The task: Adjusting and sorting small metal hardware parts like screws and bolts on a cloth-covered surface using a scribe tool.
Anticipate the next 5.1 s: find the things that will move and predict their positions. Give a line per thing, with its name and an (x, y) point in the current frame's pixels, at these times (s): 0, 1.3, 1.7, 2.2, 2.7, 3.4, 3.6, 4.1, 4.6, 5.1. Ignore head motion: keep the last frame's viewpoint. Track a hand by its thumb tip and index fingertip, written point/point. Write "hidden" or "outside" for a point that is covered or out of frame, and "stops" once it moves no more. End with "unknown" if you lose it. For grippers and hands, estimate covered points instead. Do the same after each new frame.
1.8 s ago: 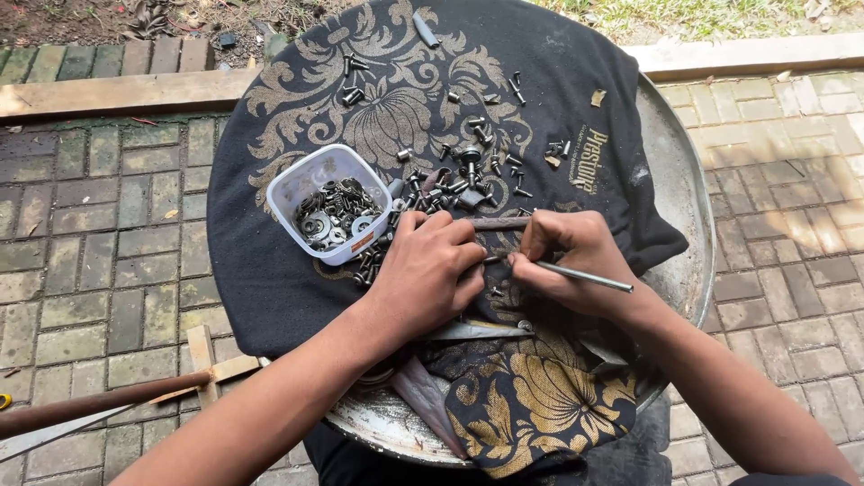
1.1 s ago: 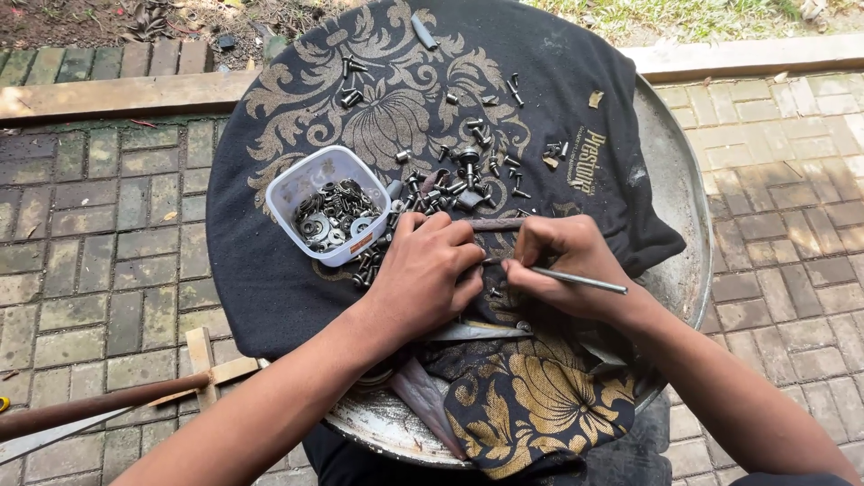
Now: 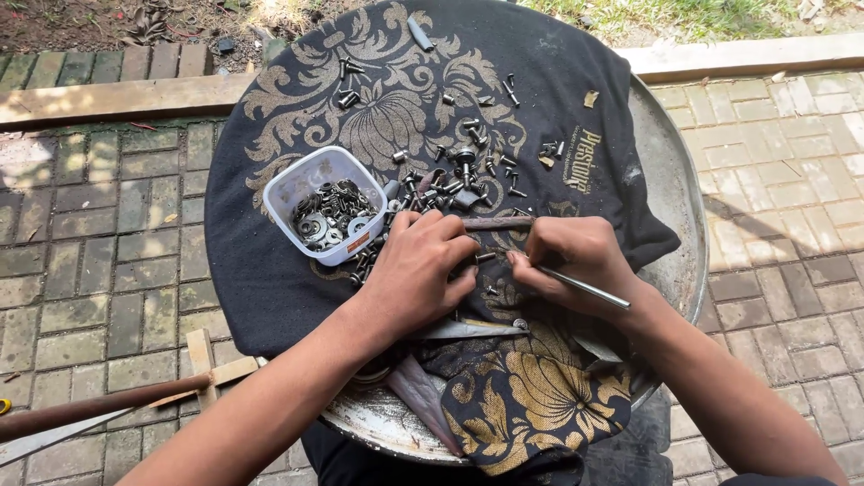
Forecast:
thin metal scribe tool: (562, 277) (554, 280) (554, 273) (552, 283) (572, 272) (566, 245) (561, 254) (558, 265) (574, 253) (556, 253)
left hand: (473, 271)/(463, 263) (480, 278)/(479, 259) (477, 263)/(480, 255) (478, 271)/(478, 259) (480, 274)/(479, 260) (468, 235)/(472, 234) (469, 241)/(470, 243) (460, 225)/(461, 221) (481, 185)/(485, 194) (488, 188)/(488, 195)
right hand: (513, 252)/(544, 270) (517, 272)/(531, 274) (519, 265)/(536, 268) (513, 276)/(530, 277) (527, 260)/(547, 265) (528, 223)/(529, 222) (523, 236)/(527, 232) (519, 247)/(531, 246) (526, 222)/(526, 217) (525, 243)/(519, 235)

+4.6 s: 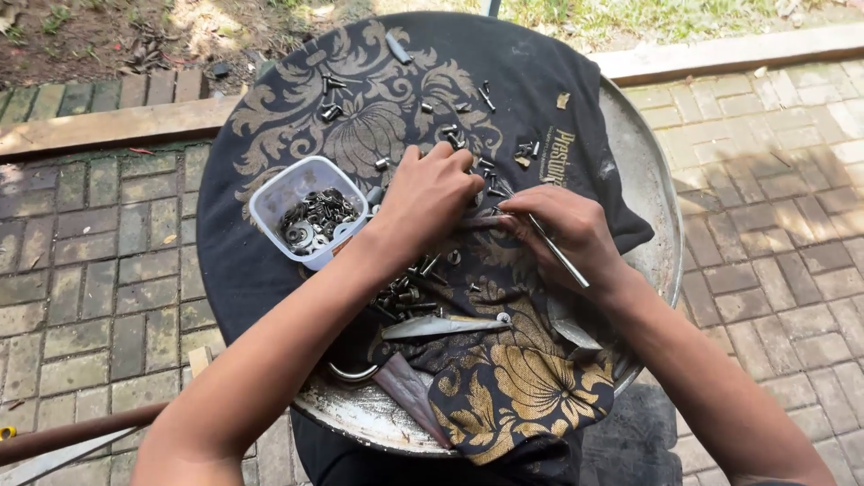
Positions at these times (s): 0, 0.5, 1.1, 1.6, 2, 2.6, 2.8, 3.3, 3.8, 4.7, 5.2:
thin metal scribe tool: (549, 243) (535, 245) (541, 261) (537, 261) (539, 258) (538, 260) (535, 259) (534, 260) (532, 261) (557, 263) (550, 262)
narrow brown sandpaper strip: (486, 221) (478, 228) (484, 247) (483, 251) (486, 250) (486, 252) (486, 253) (485, 254) (485, 254) (494, 242) (492, 247)
left hand: (462, 183)/(467, 192) (468, 186)/(469, 193) (466, 206)/(465, 199) (461, 259)/(456, 246) (471, 261)/(468, 249) (480, 260)/(470, 249) (479, 260)/(472, 252) (477, 262)/(474, 250) (474, 260)/(474, 248) (470, 254)/(472, 241) (473, 253)/(471, 239)
right hand: (503, 216)/(503, 211) (506, 237)/(498, 229) (501, 257)/(502, 254) (502, 258)/(501, 257) (504, 250)/(502, 252) (498, 252)/(496, 249) (495, 253)/(493, 250) (495, 254)/(492, 254) (495, 255)/(494, 250) (516, 238)/(504, 233) (509, 249)/(522, 253)

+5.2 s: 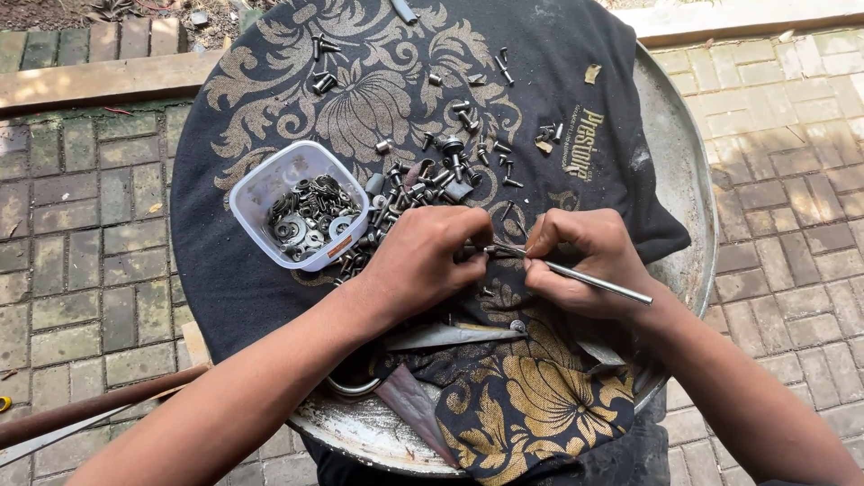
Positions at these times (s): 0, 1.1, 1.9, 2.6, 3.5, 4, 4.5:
thin metal scribe tool: (572, 274) (539, 256) (526, 295) (544, 261) (524, 269) stops
narrow brown sandpaper strip: (505, 252) (495, 253) (487, 259) (498, 258) (474, 252) stops
left hand: (484, 258)/(483, 243) (460, 281)/(458, 260) (481, 245)/(496, 234) (477, 235)/(483, 221) unknown
right hand: (525, 257)/(540, 263) (516, 239)/(508, 239) (515, 267)/(501, 271) (517, 248)/(514, 244) (502, 256)/(505, 245) stops

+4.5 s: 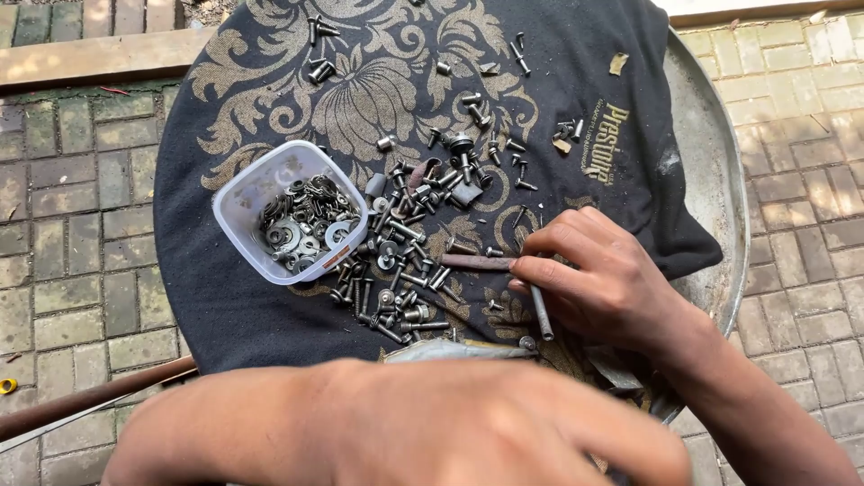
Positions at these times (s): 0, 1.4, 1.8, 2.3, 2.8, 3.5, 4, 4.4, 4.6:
thin metal scribe tool: (536, 294) (587, 300) (584, 316) (574, 318) (579, 308) (576, 312) (574, 326) (573, 310) (569, 319)
narrow brown sandpaper strip: (483, 263) (504, 273) stops
left hand: outside (473, 266)/(473, 263) (474, 266)/(476, 265) stops
right hand: (512, 280)/(517, 267) (530, 278)/(555, 285) (520, 290)/(551, 298) (515, 294)/(545, 303) (520, 288)/(550, 295) (515, 292)/(545, 300) (511, 297)/(541, 306) (516, 286)/(545, 297) (509, 298)/(543, 308)

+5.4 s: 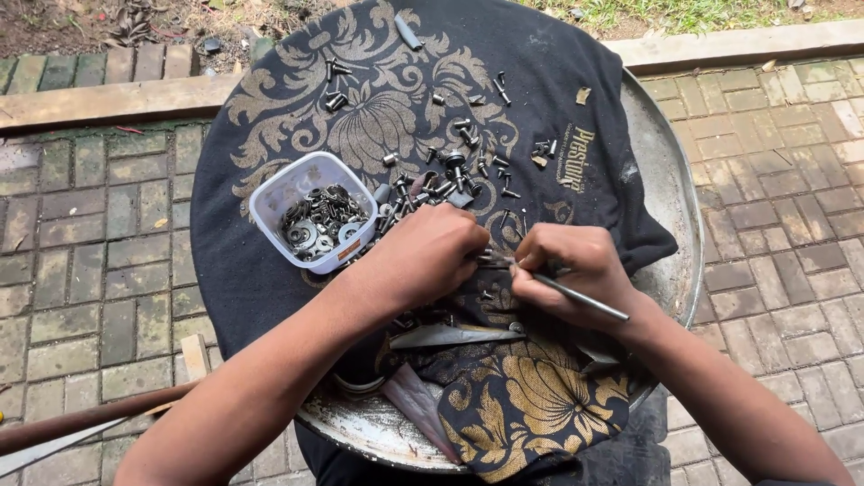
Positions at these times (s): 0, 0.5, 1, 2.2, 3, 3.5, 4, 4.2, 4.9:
thin metal scribe tool: (559, 286) (552, 292) (547, 300) (549, 301) (550, 288) (542, 303) (554, 291) (551, 303) (554, 302)

